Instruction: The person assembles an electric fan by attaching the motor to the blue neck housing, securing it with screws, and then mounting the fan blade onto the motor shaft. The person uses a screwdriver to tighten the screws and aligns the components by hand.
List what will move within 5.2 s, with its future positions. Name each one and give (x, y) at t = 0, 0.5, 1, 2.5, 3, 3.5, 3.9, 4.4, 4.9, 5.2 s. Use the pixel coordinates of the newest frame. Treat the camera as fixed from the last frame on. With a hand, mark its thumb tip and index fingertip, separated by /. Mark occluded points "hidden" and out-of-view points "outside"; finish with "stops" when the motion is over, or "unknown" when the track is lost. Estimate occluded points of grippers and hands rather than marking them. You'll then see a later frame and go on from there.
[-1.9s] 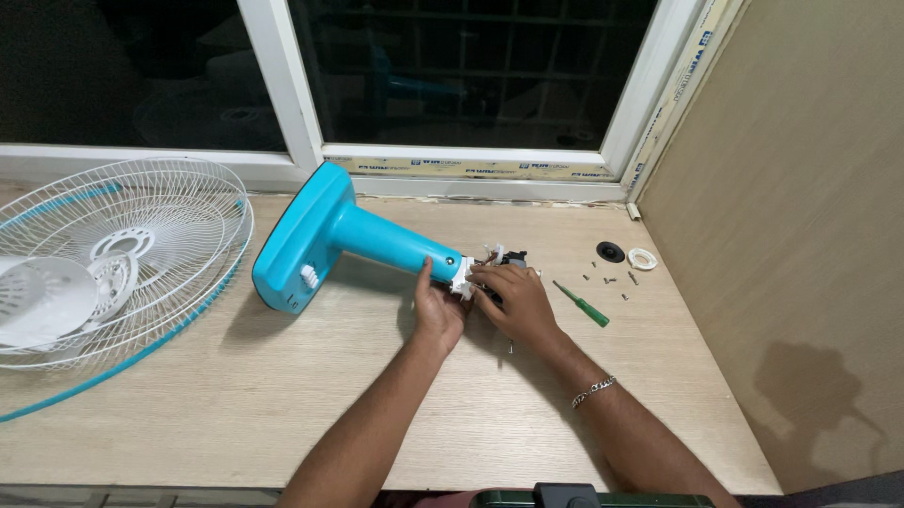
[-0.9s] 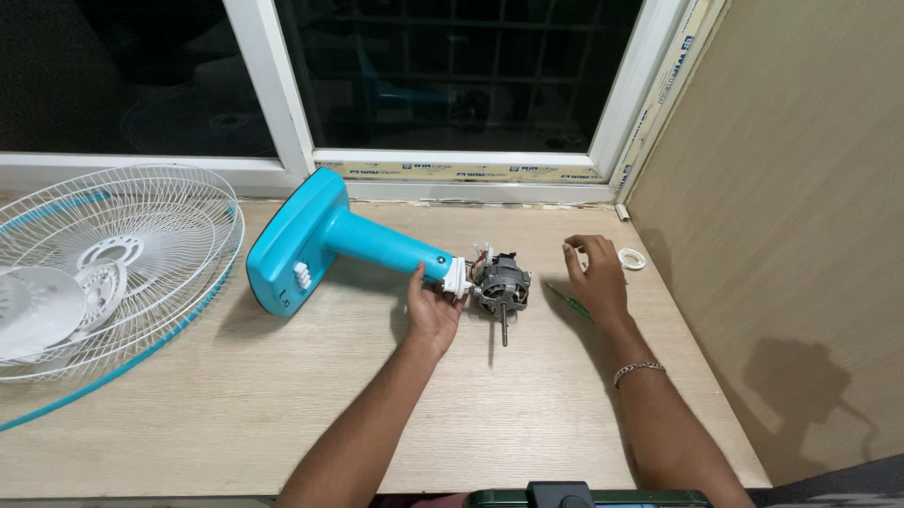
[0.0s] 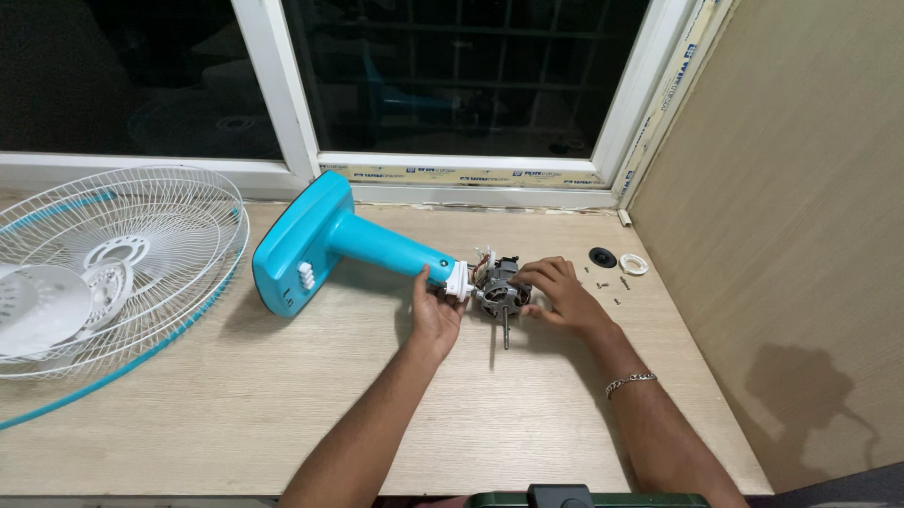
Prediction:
blue fan base with neck: (343, 238) (343, 237) (336, 236) (358, 215) (344, 231) (331, 252) (325, 247) (318, 251) (347, 223) (345, 227)
metal fan motor with shaft: (503, 286) (503, 288) (499, 285) (508, 287) (503, 292) (501, 295) (496, 287) (484, 281) (497, 291) (498, 293)
left hand: (425, 267)/(445, 269) (428, 265)/(449, 267) (426, 281)/(441, 276) (449, 263)/(442, 245) (443, 261)/(437, 248) (435, 274)/(413, 266) (432, 276)/(411, 266) (426, 275)/(396, 258) (428, 265)/(398, 257) (435, 267)/(414, 251)
right hand: (521, 310)/(514, 282) (513, 357)/(497, 302) (504, 309)/(500, 301) (545, 250)/(531, 268) (537, 253)/(521, 268) (516, 243)/(505, 265) (510, 241)/(500, 259) (494, 274)/(490, 270) (520, 241)/(505, 257) (517, 241)/(508, 261)

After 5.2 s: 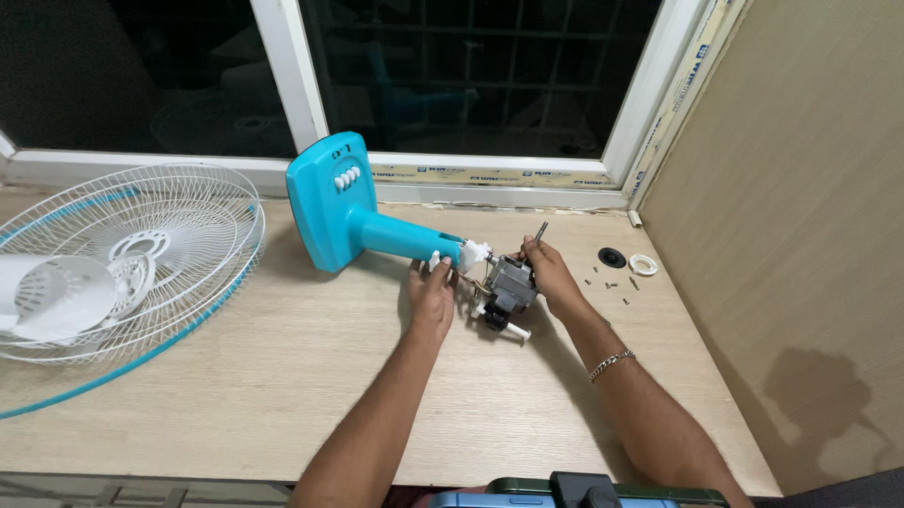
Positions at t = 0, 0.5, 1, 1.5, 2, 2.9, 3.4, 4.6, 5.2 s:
blue fan base with neck: (359, 223) (349, 253) (345, 260) stops
green screwdriver: hidden hidden hidden (583, 298) (493, 247) hidden hidden (429, 256) (431, 251)
left hand: (448, 263)/(427, 247) (449, 270)/(431, 259) (423, 266)/(423, 263) (429, 262)/(438, 265) (429, 256)/(438, 263) (408, 264)/(432, 270) (410, 268)/(425, 268) stops
right hand: (529, 237)/(520, 258) (521, 247)/(516, 265) (538, 250)/(551, 261) (577, 305)/(585, 295) (495, 254)/(490, 255) (440, 302)/(439, 271) (440, 290)/(436, 269) (433, 290)/(436, 262) (433, 282)/(441, 258)

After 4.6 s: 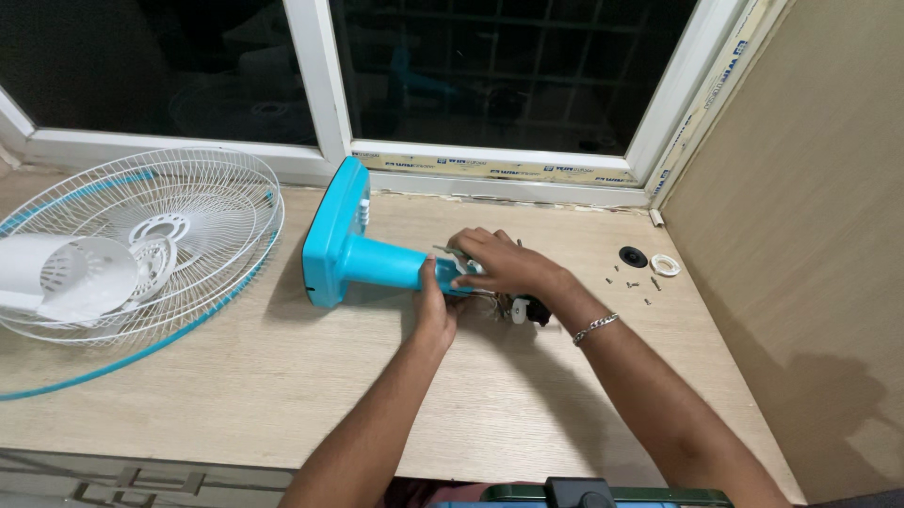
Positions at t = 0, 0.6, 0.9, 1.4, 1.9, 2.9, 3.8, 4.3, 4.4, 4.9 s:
metal fan motor with shaft: (524, 303) (524, 303) (522, 306) (525, 295) (524, 315) (527, 331) stops
green screwdriver: (452, 251) (455, 247) (450, 252) (485, 217) (493, 253) (487, 262) (485, 251) (483, 255) (483, 255) (483, 265)
right hand: (450, 286)/(453, 257) (450, 277)/(458, 254) (447, 268)/(462, 260) (498, 232)/(487, 206) (509, 260)/(499, 252) (482, 271)/(477, 262) (481, 273)/(460, 256) (484, 275)/(479, 226) (483, 274)/(480, 226) (490, 264)/(478, 245)

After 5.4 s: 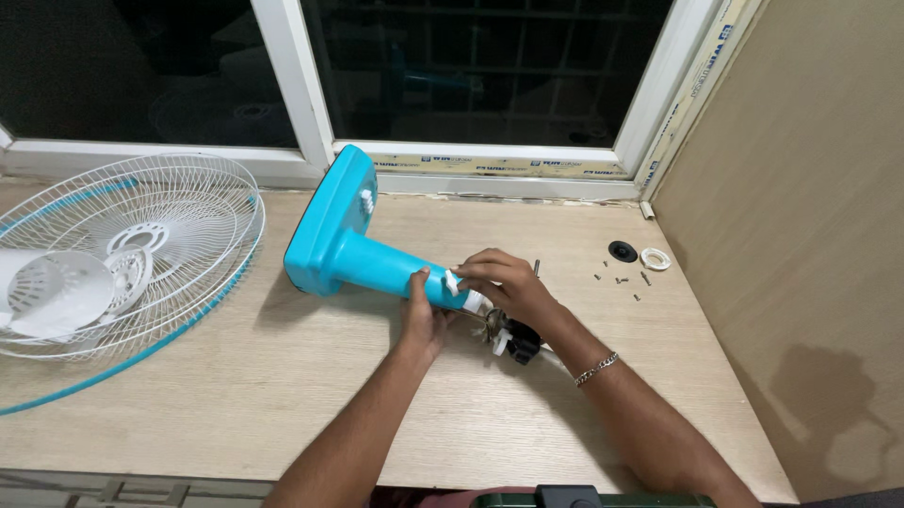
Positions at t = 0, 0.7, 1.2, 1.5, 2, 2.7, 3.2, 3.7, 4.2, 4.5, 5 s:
blue fan base with neck: (350, 251) (357, 242) (357, 235) (358, 234) (360, 231) (363, 230) (362, 230) (365, 227) (375, 215) stops
left hand: (423, 269)/(433, 270) (429, 269)/(433, 267) (429, 269)/(435, 265) (432, 266)/(437, 263) (434, 263)/(444, 261) (434, 266)/(449, 266) (433, 263)/(445, 262) (438, 262)/(448, 261) (437, 256)/(443, 253) stops
right hand: (463, 285)/(450, 268) (479, 303)/(469, 287) (475, 307)/(466, 297) (484, 297)/(471, 285) (490, 302)/(472, 288) (480, 309)/(470, 292) (487, 304)/(480, 281) (490, 297)/(476, 283) (481, 296)/(468, 278) (491, 288)/(480, 267) (479, 301)/(470, 287)

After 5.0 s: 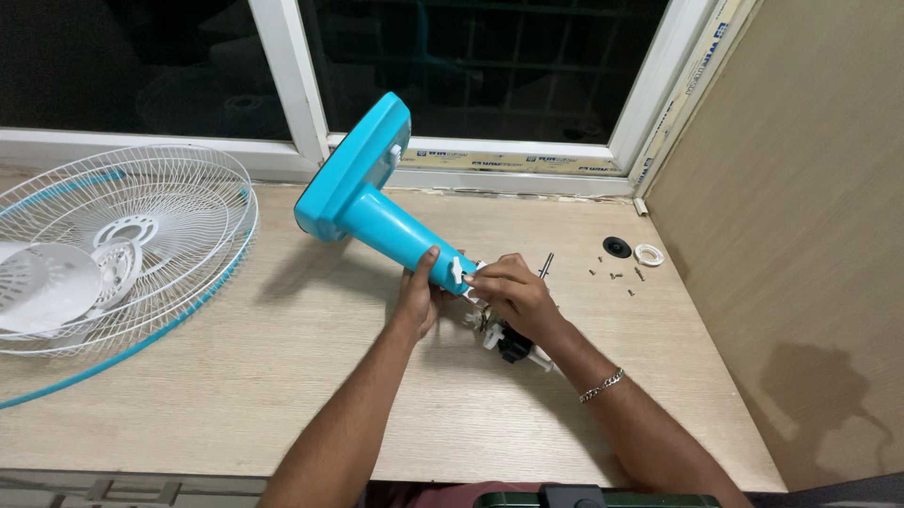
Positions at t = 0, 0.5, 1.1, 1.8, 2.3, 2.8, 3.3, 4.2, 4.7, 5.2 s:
blue fan base with neck: (369, 209) (368, 210) (367, 213) (368, 227) (369, 232) (364, 231) (365, 235) (328, 268) (329, 264) (331, 272)
metal fan motor with shaft: (513, 337) (514, 335) (515, 335) (522, 309) (520, 308) (520, 308) (520, 311) (512, 267) (495, 269) (498, 271)
green screwdriver: (470, 278) (477, 272) (484, 269) (596, 216) (617, 287) (630, 318) (622, 322) stops
left hand: (432, 250)/(438, 245) (433, 250)/(434, 246) (433, 248)/(435, 245) (427, 250)/(437, 254) (406, 249)/(396, 246) (451, 257)/(439, 240) (482, 274)/(486, 248) (436, 254)/(430, 238) (438, 295)/(435, 246) (439, 279)/(439, 246)
right hand: (474, 295)/(466, 280) (476, 283)/(471, 261) (478, 287)/(472, 259) (583, 220)/(578, 203) (600, 291)/(606, 275) (588, 296)/(604, 287) (524, 271)/(532, 279) (521, 237)/(517, 228) (502, 272)/(502, 256) (501, 279)/(501, 272)

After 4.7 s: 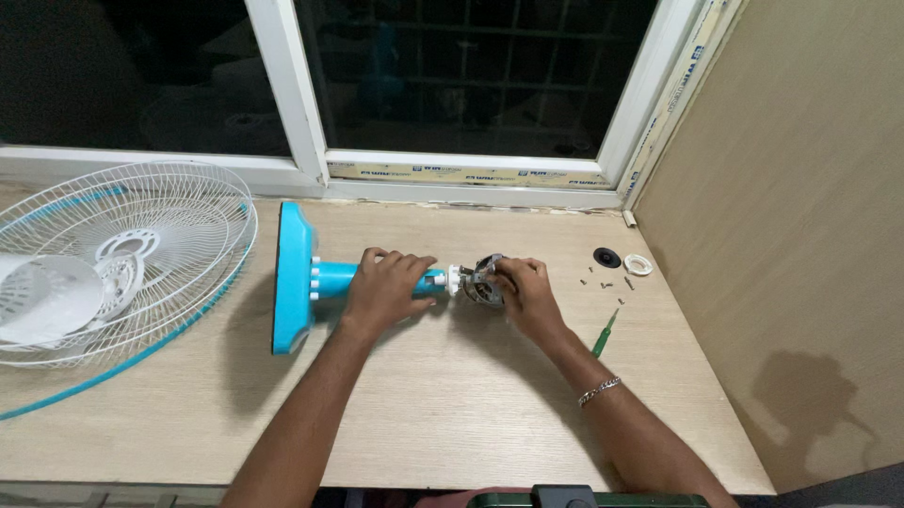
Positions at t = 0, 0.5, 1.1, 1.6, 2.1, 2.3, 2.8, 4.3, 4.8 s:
blue fan base with neck: (325, 278) (326, 285) (327, 297) stops
left hand: (431, 308)/(429, 259) (433, 291)/(432, 259) (493, 321)/(483, 268) (497, 287)/(498, 263) (498, 280)/(492, 273) (499, 286)/(496, 278) (501, 285)/(496, 271) (496, 288)/(500, 273) (493, 287)/(500, 276)
right hand: (494, 284)/(495, 268) (493, 290)/(493, 284) (498, 289)/(493, 283) (501, 287)/(496, 276) (498, 289)/(501, 277) (491, 318)/(516, 251) (499, 312)/(512, 256) (496, 305)/(506, 249) (504, 301)/(518, 253)

